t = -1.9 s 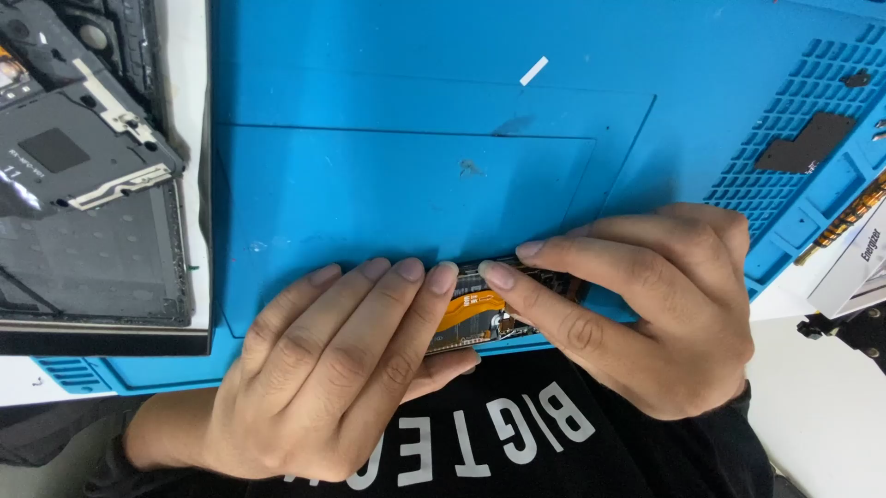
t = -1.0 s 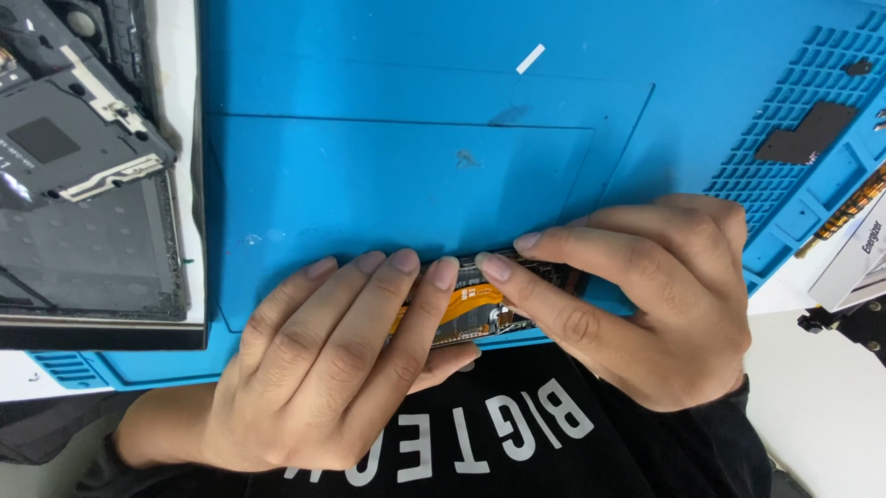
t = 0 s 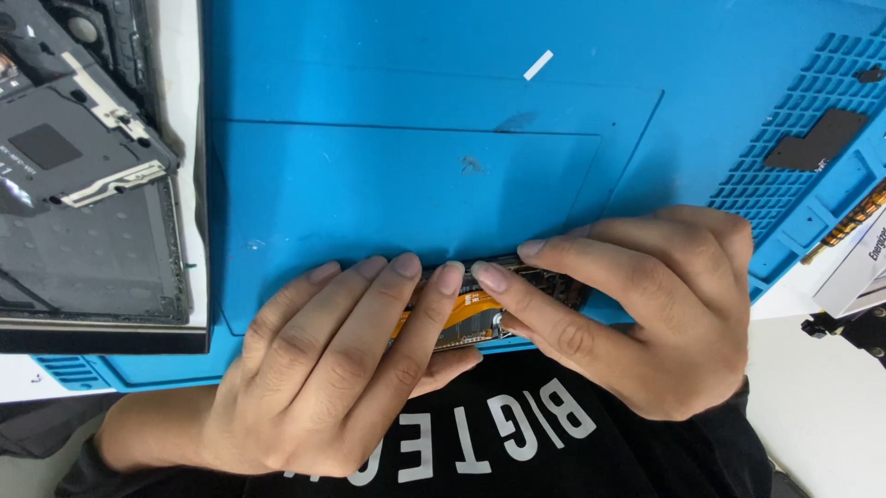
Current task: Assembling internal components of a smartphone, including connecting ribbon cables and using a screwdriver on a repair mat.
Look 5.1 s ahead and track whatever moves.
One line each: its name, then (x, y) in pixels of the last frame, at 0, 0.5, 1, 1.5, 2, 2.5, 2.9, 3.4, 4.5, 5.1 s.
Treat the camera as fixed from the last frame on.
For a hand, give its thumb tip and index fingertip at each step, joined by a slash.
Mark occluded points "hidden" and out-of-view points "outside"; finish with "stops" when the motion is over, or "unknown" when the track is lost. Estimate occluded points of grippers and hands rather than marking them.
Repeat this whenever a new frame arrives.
opened smartphone with orange ribbon cable: (446, 313) (441, 306) (448, 288) (447, 282) (441, 295) (418, 357) (432, 353) (479, 335) (468, 334) (453, 349)
left hand: (481, 355)/(449, 275) (470, 351)/(441, 287) (462, 337)/(447, 280) (461, 334)/(442, 275) (463, 341)/(438, 282) (459, 396)/(419, 312) (475, 400)/(469, 311) (501, 376)/(486, 295) (503, 378)/(480, 290) (492, 395)/(462, 300)
right hand: (486, 277)/(485, 267) (480, 262)/(495, 262) (476, 279)/(472, 262) (472, 277)/(470, 264) (489, 261)/(482, 246) (502, 323)/(483, 284) (586, 309)/(588, 305) (550, 308)/(554, 280) (521, 288)/(513, 286) (513, 307)/(497, 292)

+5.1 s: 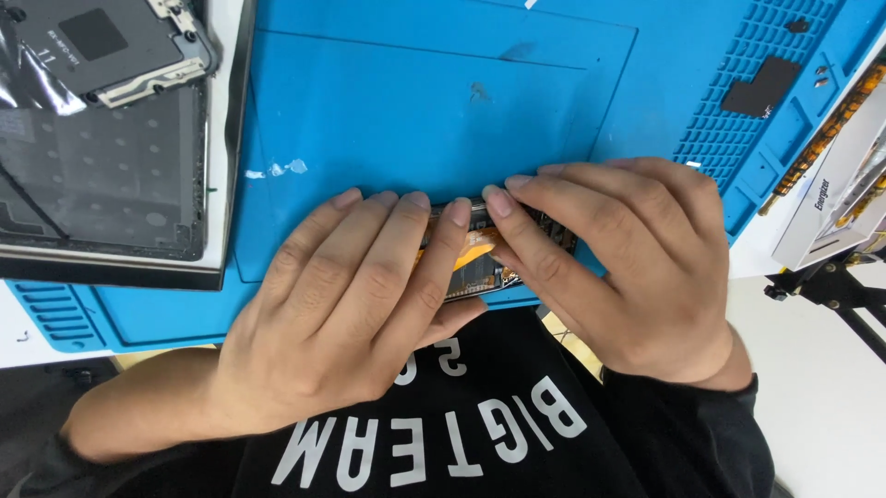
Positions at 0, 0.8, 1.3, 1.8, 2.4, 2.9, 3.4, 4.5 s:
opened smartphone with orange ribbon cable: (450, 255) (448, 252) (458, 248) (458, 245) (458, 286) (461, 283) (460, 280) (482, 325)
left hand: (488, 298)/(457, 204) (482, 291)/(445, 211) (490, 285)/(453, 212) (491, 283)/(451, 205) (497, 327)/(445, 313) (493, 321)/(430, 315) (494, 316)/(430, 313) (447, 361)/(465, 373)
right hand: (502, 212)/(488, 195) (507, 227)/(483, 206) (502, 235)/(487, 210) (505, 229)/(486, 203) (546, 239)/(512, 220) (549, 227)/(511, 223) (550, 223)/(504, 216) (530, 338)/(513, 297)

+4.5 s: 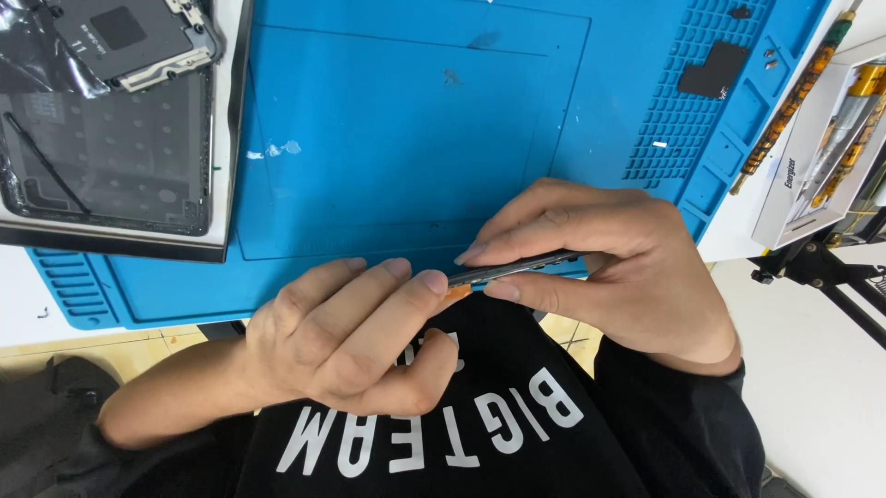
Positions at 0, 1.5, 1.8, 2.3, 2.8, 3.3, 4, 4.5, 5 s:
opened smartphone with orange ribbon cable: (454, 285) (475, 280) (470, 253) (534, 302) (510, 299) (431, 239) (394, 197) (402, 197) (401, 195)
orange and black patterned screwdriver: (789, 105) (789, 105) (789, 105) (789, 105) outside (744, 318) (639, 221) (623, 227) (622, 237)
left hand: (425, 320)/(442, 332) (455, 300)/(444, 317) (464, 306)/(434, 261) (504, 346)/(513, 303) (499, 333)/(485, 294) (450, 290)/(430, 218) (425, 245)/(427, 172) (433, 237)/(434, 169) (431, 239)/(432, 165)
right hand: (495, 293)/(477, 254) (505, 295)/(509, 211) outside outside outside (652, 291)/(635, 271) (449, 202)/(446, 152) (457, 190)/(438, 149) (444, 197)/(431, 152)

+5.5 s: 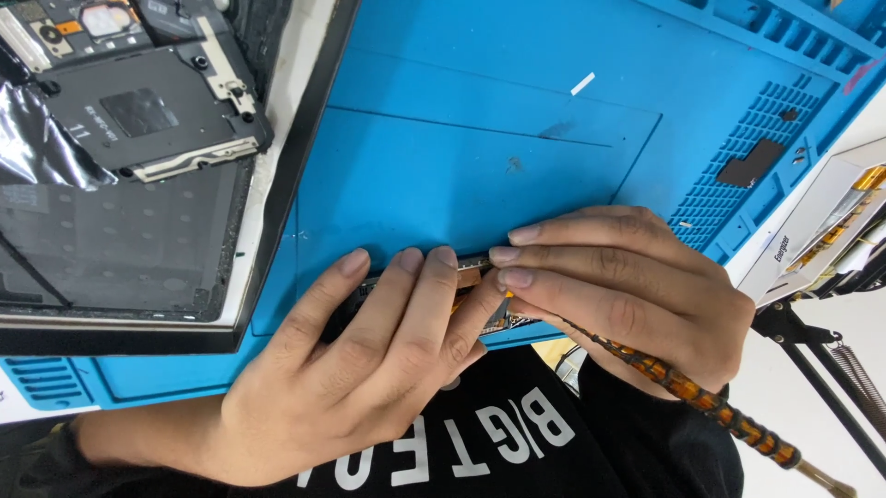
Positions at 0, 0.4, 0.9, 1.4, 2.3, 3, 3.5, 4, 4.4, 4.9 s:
opened smartphone with orange ribbon cable: (461, 297) (470, 299) (469, 295) (466, 294) (467, 294) (467, 295) (459, 294) (462, 297) (491, 340) (565, 416)
orange and black patterned screwdriver: (678, 385) (719, 350) (718, 345) (718, 344) (712, 343) (714, 345) (688, 356) (690, 362) (766, 329) (687, 319)
left hand: (487, 351)/(502, 280) (489, 356)/(510, 280) (495, 355)/(512, 273) (495, 352)/(513, 273) (492, 351)/(510, 273) (493, 348)/(508, 272) (484, 343)/(499, 276) (491, 353)/(508, 277) (484, 363)/(500, 272) (509, 398)/(566, 362)
right hand: (505, 313)/(512, 275) (548, 304)/(561, 264) (571, 305)/(557, 261) (585, 294)/(557, 261) (590, 284)/(552, 267) (596, 291)/(553, 267) (529, 303)/(519, 274) (532, 302)/(522, 275) (681, 301)/(653, 261) (690, 364)/(679, 335)

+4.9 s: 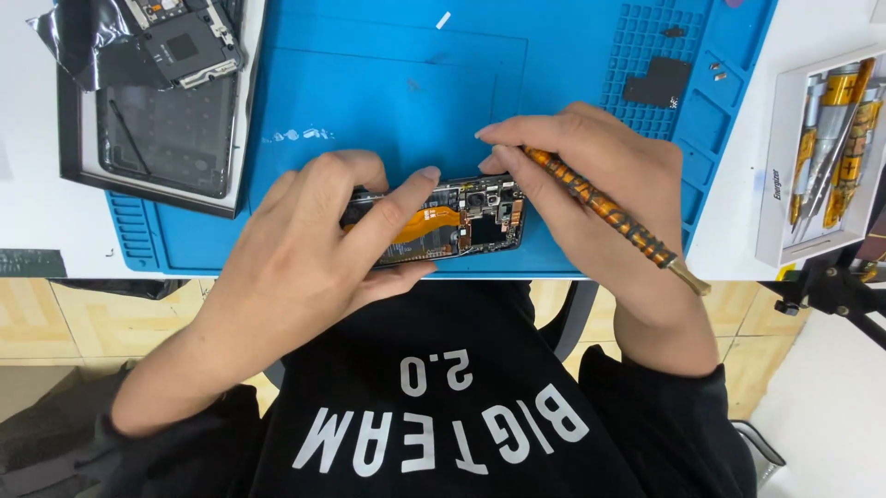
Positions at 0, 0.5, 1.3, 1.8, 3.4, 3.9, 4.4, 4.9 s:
opened smartphone with orange ribbon cable: (429, 221) (430, 223) (431, 224) (431, 222) (448, 229) (405, 232) stops
orange and black patterned screwdriver: (595, 202) (599, 207) (601, 210) (599, 207) outside (816, 213) (854, 238) (833, 260)
thin black plastic strip: (130, 136) (130, 136) (130, 136) (130, 136) hidden hidden hidden (150, 154)
left hand: (423, 254)/(422, 175) (430, 255)/(421, 177) (430, 257)/(421, 179) (431, 257)/(423, 175) (448, 292)/(447, 187) (321, 348)/(278, 310) (121, 187)/(69, 188) (125, 163)/(102, 187)
right hand: (501, 156)/(487, 134) (503, 157)/(488, 140) (502, 159)/(489, 143) (501, 161)/(489, 140) outside (860, 167)/(858, 113) (846, 200)/(851, 151) (736, 275)/(725, 247)

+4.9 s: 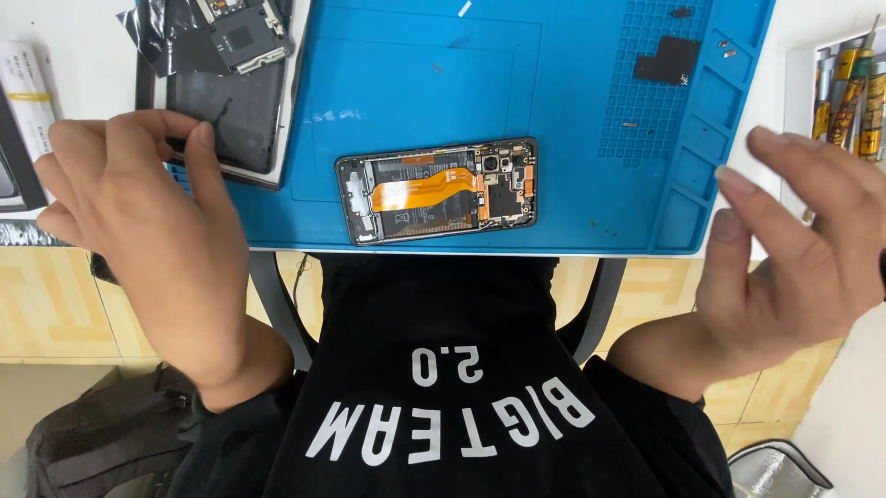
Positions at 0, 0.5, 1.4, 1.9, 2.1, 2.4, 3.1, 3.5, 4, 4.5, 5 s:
thin black plastic strip: (219, 118) (206, 114) (295, 179) (348, 218) (382, 195) (421, 264) (446, 377) (455, 314) (452, 236) (486, 92) (470, 63)
left hand: (198, 126)/(181, 143) (114, 112)/(109, 132) (223, 141)/(197, 142) (332, 222)/(300, 210) (329, 218)/(294, 160) (441, 284)/(449, 263) (450, 388)/(432, 306) (438, 340)/(420, 322) (453, 296)/(435, 260) (438, 191)/(411, 116) (439, 172)/(431, 93)
right hand: (739, 200)/(728, 174) (501, 193)/(492, 183) (391, 239)/(376, 202) (364, 208)/(366, 198) (407, 190)/(414, 189) (450, 271)/(457, 268) (541, 291)/(543, 290) (470, 345)/(489, 303) (469, 271)/(470, 232) (518, 114)/(514, 103) (515, 94)/(513, 81)

